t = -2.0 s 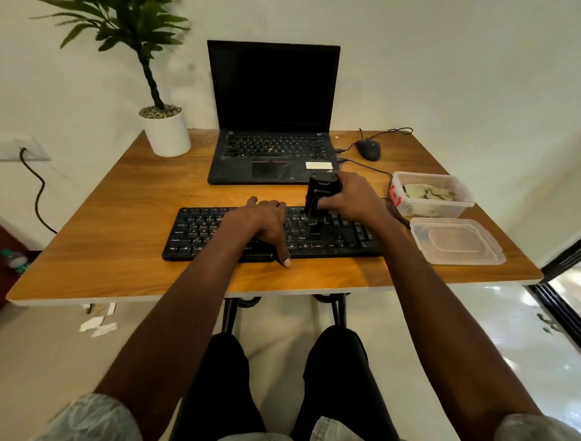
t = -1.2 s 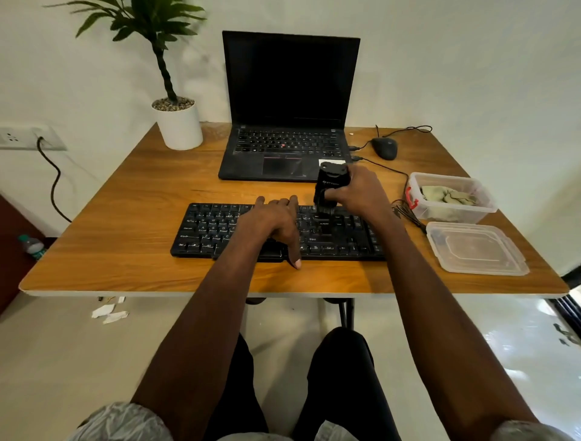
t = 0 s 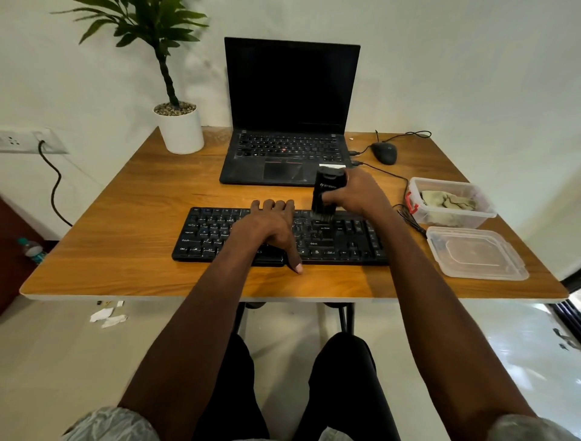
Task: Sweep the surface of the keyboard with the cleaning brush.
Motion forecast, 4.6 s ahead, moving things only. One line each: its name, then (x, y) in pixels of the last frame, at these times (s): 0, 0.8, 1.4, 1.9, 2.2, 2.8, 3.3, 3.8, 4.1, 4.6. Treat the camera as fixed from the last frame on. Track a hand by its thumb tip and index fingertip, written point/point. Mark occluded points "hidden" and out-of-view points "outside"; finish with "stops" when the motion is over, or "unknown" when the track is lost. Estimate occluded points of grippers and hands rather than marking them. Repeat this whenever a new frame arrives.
black cleaning brush: (327, 191) (320, 192) (326, 211) (341, 212) (332, 212) (314, 214) (302, 223) (302, 215) (301, 199) (305, 195)
left hand: (301, 267)/(293, 197) (301, 268)/(292, 206) (301, 269)/(291, 211) (300, 268)/(290, 209) (300, 268)/(291, 208) (301, 268)/(291, 208) (289, 270)/(284, 209) (291, 269)/(282, 206) stops
right hand: (323, 198)/(329, 185) (315, 195)/(325, 187) (321, 221)/(324, 202) (334, 220)/(338, 196) (325, 222)/(328, 199) (315, 221)/(316, 209) (303, 231)/(300, 215) (303, 223)/(303, 210) (296, 206)/(299, 191) (300, 202)/(302, 185)

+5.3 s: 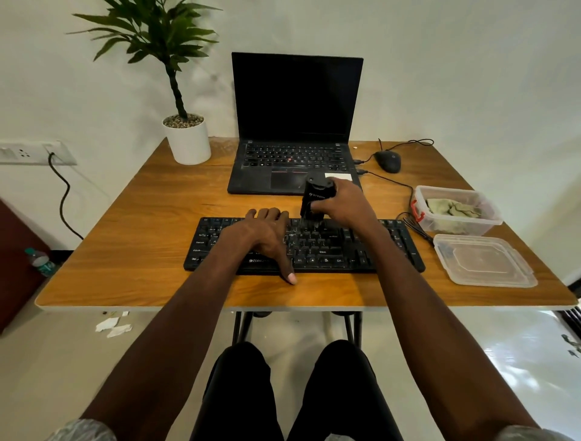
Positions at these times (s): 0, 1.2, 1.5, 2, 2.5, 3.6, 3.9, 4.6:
black cleaning brush: (316, 200) (300, 221) (309, 197) (294, 199) (309, 197) (310, 228) (312, 237) (335, 215)
left hand: (294, 277)/(289, 210) (285, 276)/(278, 213) (285, 276)/(278, 213) (284, 275)/(277, 215) (285, 275)/(277, 216) (286, 275)/(276, 219) (290, 280)/(275, 227) (289, 282)/(276, 231)
right hand: (310, 205)/(315, 189) (302, 231)/(301, 219) (305, 202)/(309, 189) (289, 201)/(299, 189) (301, 198)/(314, 189) (313, 238)/(311, 223) (315, 246)/(313, 230) (328, 221)/(335, 203)

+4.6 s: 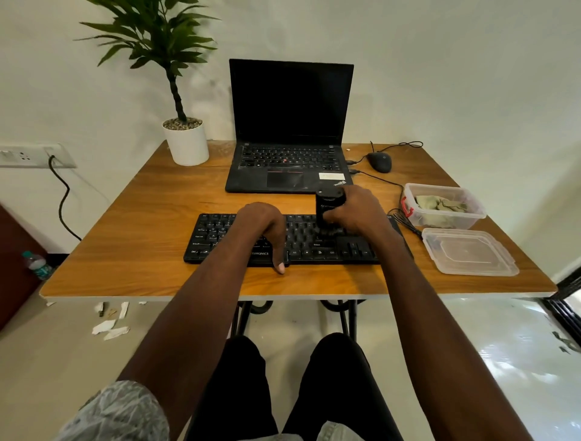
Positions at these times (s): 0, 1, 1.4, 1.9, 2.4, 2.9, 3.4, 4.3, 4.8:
black cleaning brush: (329, 210) (300, 207) (300, 204) (296, 198) (283, 198) (289, 191) (287, 193) (293, 197) (302, 208)
left hand: (285, 273)/(272, 228) (282, 269)/(274, 214) (275, 270)/(272, 207) (268, 271)/(266, 214) (269, 270)/(266, 213) (270, 269)/(267, 211) (269, 267)/(265, 211) (269, 268)/(266, 216) (269, 270)/(264, 220)
right hand: (322, 216)/(328, 199) (296, 213)/(297, 199) (296, 211)/(298, 196) (291, 203)/(296, 191) (281, 205)/(284, 195) (285, 196)/(290, 184) (280, 194)/(296, 192) (284, 199)/(294, 185) (301, 220)/(301, 204)

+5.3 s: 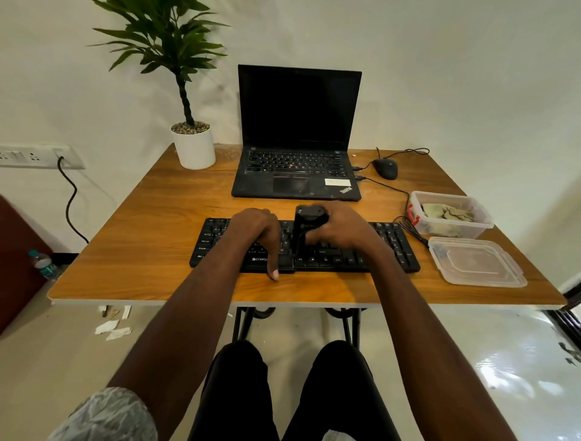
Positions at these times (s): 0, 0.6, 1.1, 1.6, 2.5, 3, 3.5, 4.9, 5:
black cleaning brush: (307, 231) (347, 227) (322, 235) (323, 224) (294, 216) (294, 207) (283, 207) (307, 221) (311, 222)
left hand: (275, 279)/(270, 228) (277, 281)/(268, 232) (273, 280)/(266, 235) (276, 282)/(268, 234) (273, 277)/(272, 220) (265, 279)/(263, 213) (265, 281)/(260, 220) (262, 278)/(260, 221) (261, 280)/(259, 224)
right hand: (304, 238)/(306, 223) (336, 224)/(357, 214) (314, 239)/(325, 224) (320, 230)/(322, 214) (290, 220)/(293, 208) (289, 212)/(293, 194) (280, 214)/(282, 201) (297, 225)/(308, 209) (300, 223)/(314, 208)

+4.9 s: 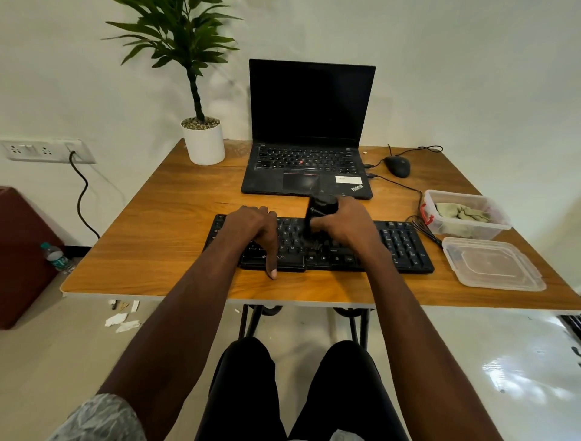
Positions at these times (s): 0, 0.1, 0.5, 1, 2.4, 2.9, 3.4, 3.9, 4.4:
black cleaning brush: (319, 219) (323, 220) (323, 229) (360, 225) (301, 198) (283, 216) (293, 211) (288, 237) (299, 206)
left hand: (273, 277)/(271, 219) (272, 279)/(269, 222) (297, 275)/(293, 225) (300, 276)/(297, 223) (275, 277)/(271, 211) (269, 278)/(265, 214) stops
right hand: (309, 223)/(320, 208) (312, 221)/(326, 206) (317, 235)/(329, 221) (351, 222)/(367, 211) (291, 200)/(303, 189) (285, 223)/(286, 214) (286, 220)/(291, 208) (289, 245)/(287, 230) (291, 213)/(298, 199)

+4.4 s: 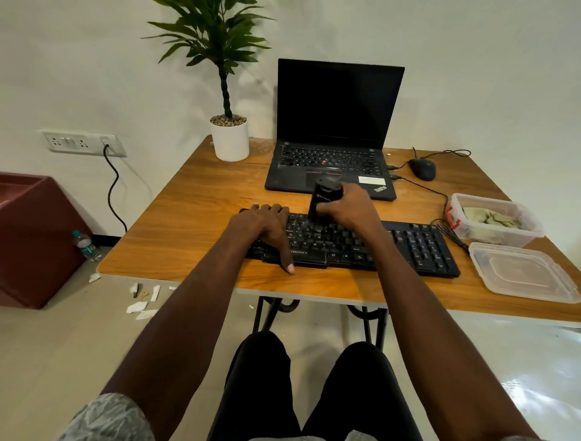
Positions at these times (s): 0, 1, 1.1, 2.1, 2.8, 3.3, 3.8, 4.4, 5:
black cleaning brush: (323, 201) (298, 216) (301, 201) (296, 216) (283, 207) (264, 212) (292, 198) (271, 193) (298, 188)
left hand: (294, 272)/(286, 210) (290, 269)/(281, 210) (291, 269)/(282, 208) (291, 268)/(281, 207) (263, 267)/(256, 200) (262, 266)/(253, 198) (263, 263)/(247, 194) (263, 259)/(241, 192) (263, 257)/(237, 192)
right hand: (315, 207)/(322, 195) (299, 223)/(300, 212) (298, 206)/(302, 197) (291, 220)/(302, 213) (273, 209)/(284, 200) (259, 219)/(265, 208) (283, 198)/(295, 190) (263, 201)/(270, 189) (291, 189)/(299, 187)

